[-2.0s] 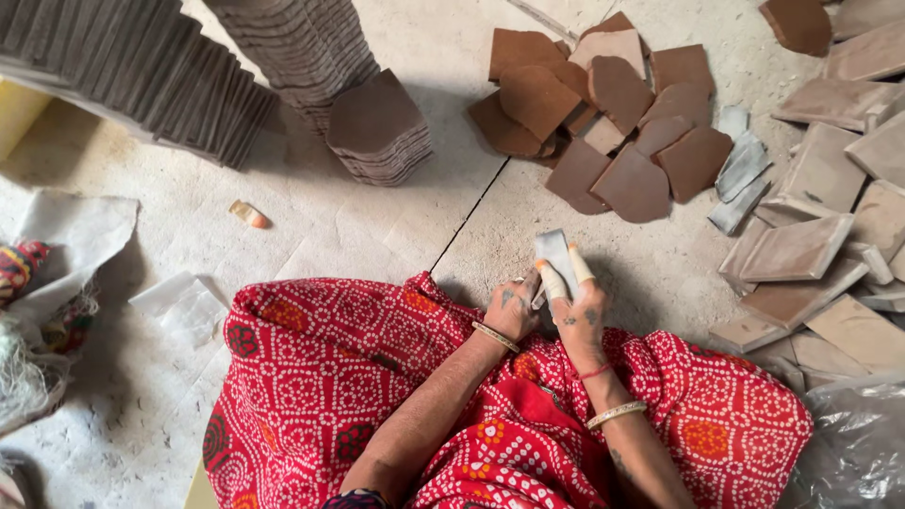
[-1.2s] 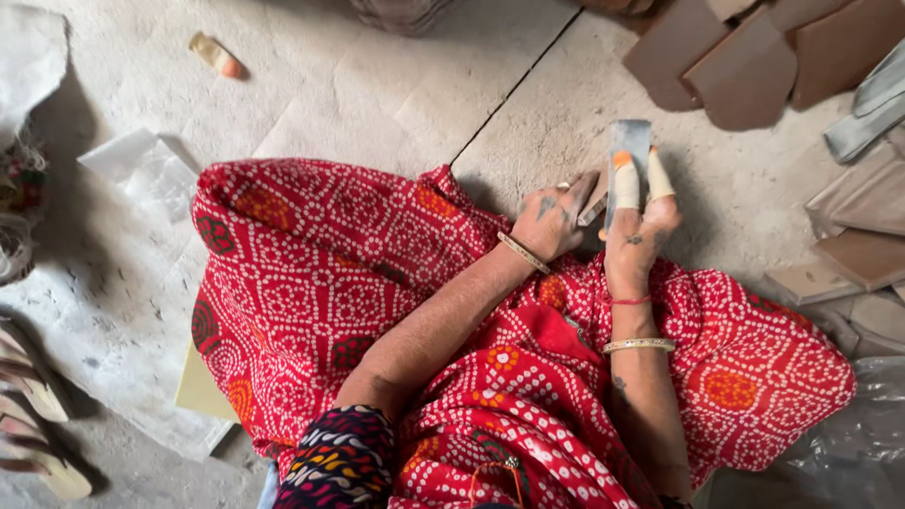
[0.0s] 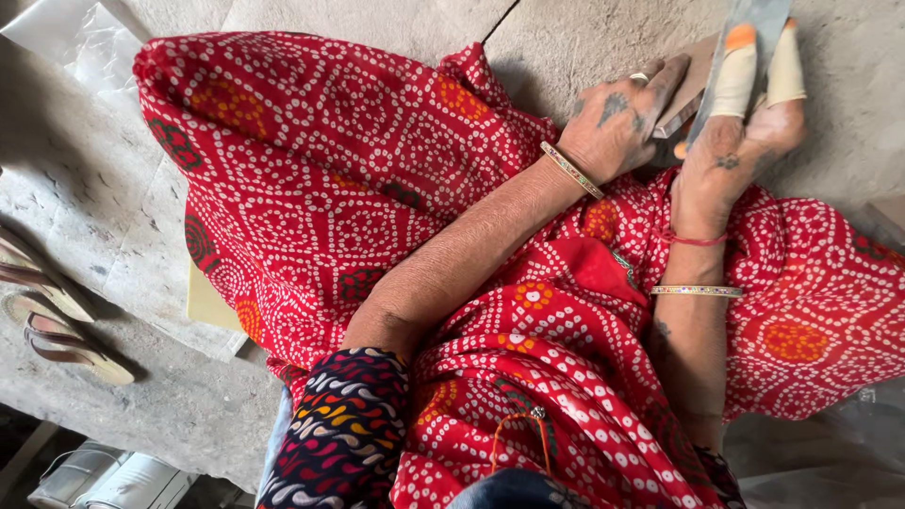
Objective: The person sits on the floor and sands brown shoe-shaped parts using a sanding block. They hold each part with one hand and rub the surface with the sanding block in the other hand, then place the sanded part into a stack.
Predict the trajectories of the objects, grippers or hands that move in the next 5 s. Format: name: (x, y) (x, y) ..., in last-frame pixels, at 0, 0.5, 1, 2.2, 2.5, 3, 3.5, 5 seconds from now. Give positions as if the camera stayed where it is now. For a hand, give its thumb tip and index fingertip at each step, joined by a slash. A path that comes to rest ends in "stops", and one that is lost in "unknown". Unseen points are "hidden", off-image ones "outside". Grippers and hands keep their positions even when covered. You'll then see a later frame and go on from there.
grey sanding block: (744, 48) (747, 42) (743, 30) (721, 29) (713, 29) (729, 26) (729, 19) (719, 15)
brown shoe-shaped part: (687, 88) (680, 97) (649, 86) (640, 83) (643, 85) (648, 75) (651, 70) (629, 75)
left hand: (661, 131)/(673, 53) (651, 138)/(669, 62) (624, 130)/(665, 47) (637, 109)/(660, 49) (655, 108)/(664, 62) (637, 111)/(666, 55) (647, 104)/(678, 40) (617, 132)/(624, 50)
right hand: (741, 60)/(776, 21) (737, 58)/(765, 27) (735, 48)/(780, 6) (704, 77)/(746, 20) (703, 65)/(738, 16) (718, 63)/(753, 14) (717, 56)/(756, 7) (709, 49)/(749, 4)

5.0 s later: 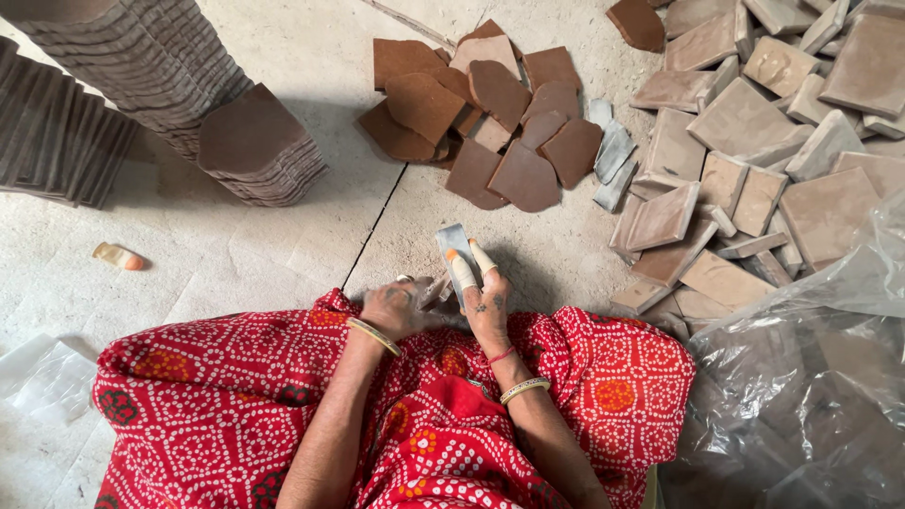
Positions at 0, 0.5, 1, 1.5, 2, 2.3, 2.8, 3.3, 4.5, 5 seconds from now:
left hand: (444, 323)/(430, 281) (445, 312)/(443, 275) (451, 312)/(442, 283) (451, 326)/(444, 282) (453, 327)/(443, 286) (447, 320)/(431, 282) (450, 327)/(444, 280) (446, 325)/(439, 283) (445, 311)/(441, 267) (442, 314)/(442, 267)

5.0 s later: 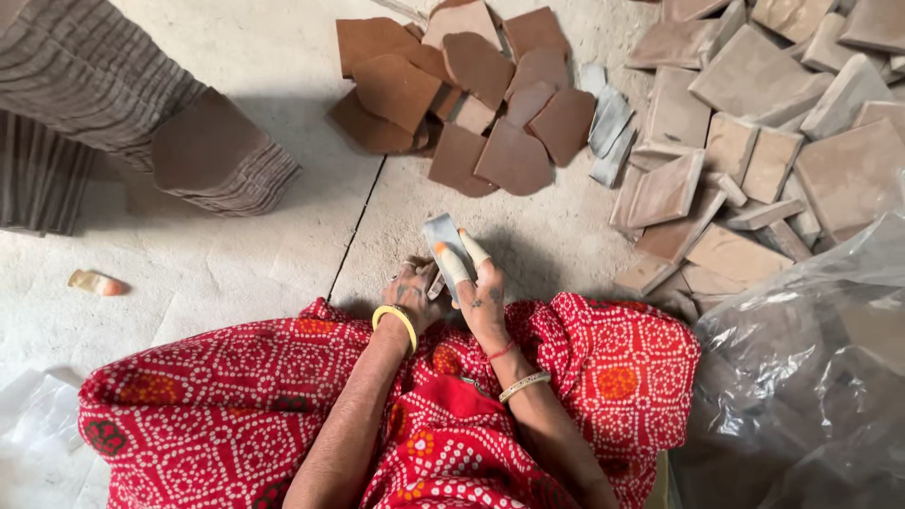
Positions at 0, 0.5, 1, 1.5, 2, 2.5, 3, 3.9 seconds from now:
grey sanding block: (447, 247) (457, 240) (441, 249) (447, 243) (443, 246) (431, 251) (438, 249) (428, 254)
left hand: (437, 309)/(434, 260) (444, 299)/(440, 258) (445, 299)/(442, 267) (442, 294)/(446, 264) (437, 296)/(441, 272) (443, 297)/(440, 271) (450, 294)/(438, 267) (453, 294)/(441, 281)
right hand: (452, 263)/(459, 234) (454, 257)/(464, 229) (451, 266)/(461, 240) (442, 264)/(451, 242) (441, 264)/(450, 243) (436, 262)/(445, 239) (436, 262)/(449, 240) (433, 269)/(437, 250)

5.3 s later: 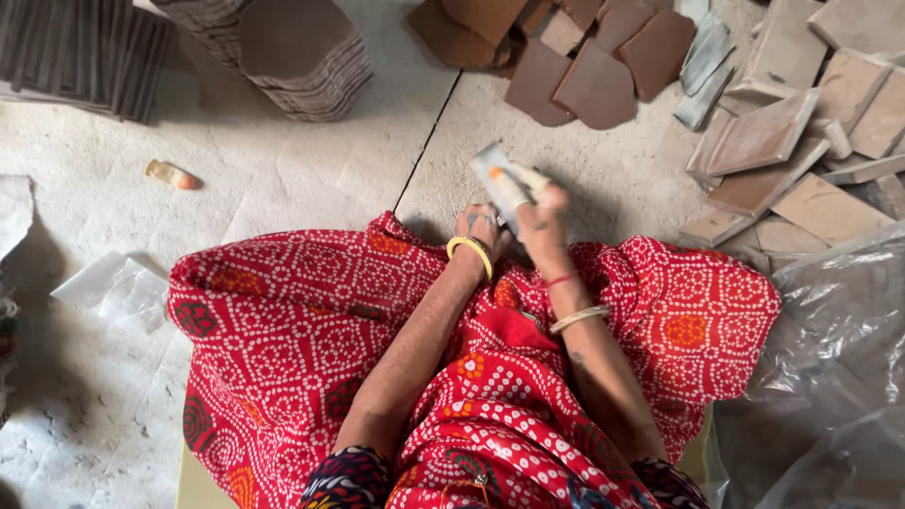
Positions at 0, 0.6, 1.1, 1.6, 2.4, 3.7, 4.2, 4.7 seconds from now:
grey sanding block: (499, 177) (502, 179) (497, 185) (506, 180) (506, 164) (503, 177) (549, 149) (526, 159)
brown shoe-shaped part: (503, 226) (505, 229) hidden hidden (501, 212) (480, 216) (503, 203) (509, 204)
left hand: (509, 233)/(502, 213) (511, 233)/(498, 219) (514, 232)/(505, 223) (518, 236)/(514, 220) (500, 234)/(498, 203) (494, 224)/(495, 206) (496, 227)/(489, 196) (507, 230)/(507, 194)
right hand: (516, 192)/(519, 170) (513, 193)/(518, 173) (507, 203)/(512, 181) (520, 191)/(525, 178) (519, 181)/(522, 162) (510, 184)/(515, 162) (557, 167)/(563, 148) (535, 175)/(546, 168)

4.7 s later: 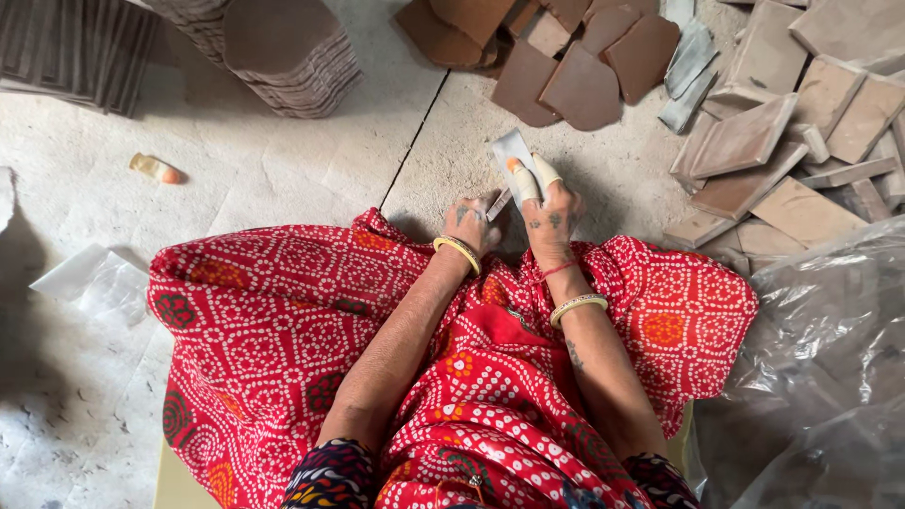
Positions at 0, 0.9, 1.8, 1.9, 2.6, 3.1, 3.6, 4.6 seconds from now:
grey sanding block: (515, 160) (514, 156) (526, 174) (526, 173) (512, 175) (509, 163) (506, 173) (532, 172)
brown shoe-shaped part: (499, 205) (475, 195) (494, 198) (494, 198) (493, 202) (496, 200) (491, 200) (501, 206)
left hand: (497, 231)/(497, 195) (471, 218)/(470, 187) (486, 219)/(484, 186) (486, 219)/(485, 189) (488, 220)/(494, 189) (500, 213)/(503, 189) (499, 213)/(493, 196) (493, 226)/(497, 191)
right hand: (524, 176)/(534, 169) (514, 167)/(523, 157) (535, 187)/(541, 175) (528, 186)/(537, 173) (517, 185)/(522, 172) (515, 181)/(527, 180) (505, 183)/(511, 170) (539, 175)/(539, 165)

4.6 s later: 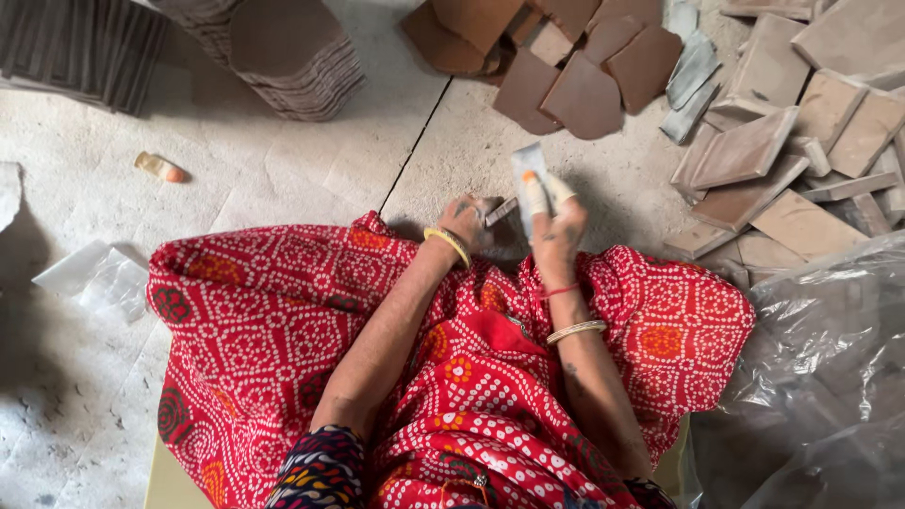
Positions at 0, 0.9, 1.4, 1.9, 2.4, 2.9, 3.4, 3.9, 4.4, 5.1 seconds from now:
grey sanding block: (532, 181) (530, 172) (532, 175) (530, 164) (525, 149) (552, 166) (517, 161) (504, 173) (507, 175) (513, 169)
brown shoe-shaped part: (502, 213) (516, 209) (515, 216) (519, 225) (510, 213) (505, 202) (512, 221) (502, 232) stops
left hand: (493, 233)/(498, 199) (504, 224)/(513, 192) (512, 239)/(510, 199) (511, 244)/(507, 199) (506, 238)/(506, 191) (498, 228)/(498, 186) (505, 240)/(502, 201) (497, 250)/(496, 203) stops
right hand: (538, 184)/(538, 174) (534, 187)/(541, 172) (527, 190)/(527, 186) (530, 178)/(538, 165) (527, 185)/(536, 175) (557, 189)/(561, 167) (526, 179)/(530, 164) (512, 179)/(511, 173) (518, 177)/(519, 168) (525, 180)/(533, 162)

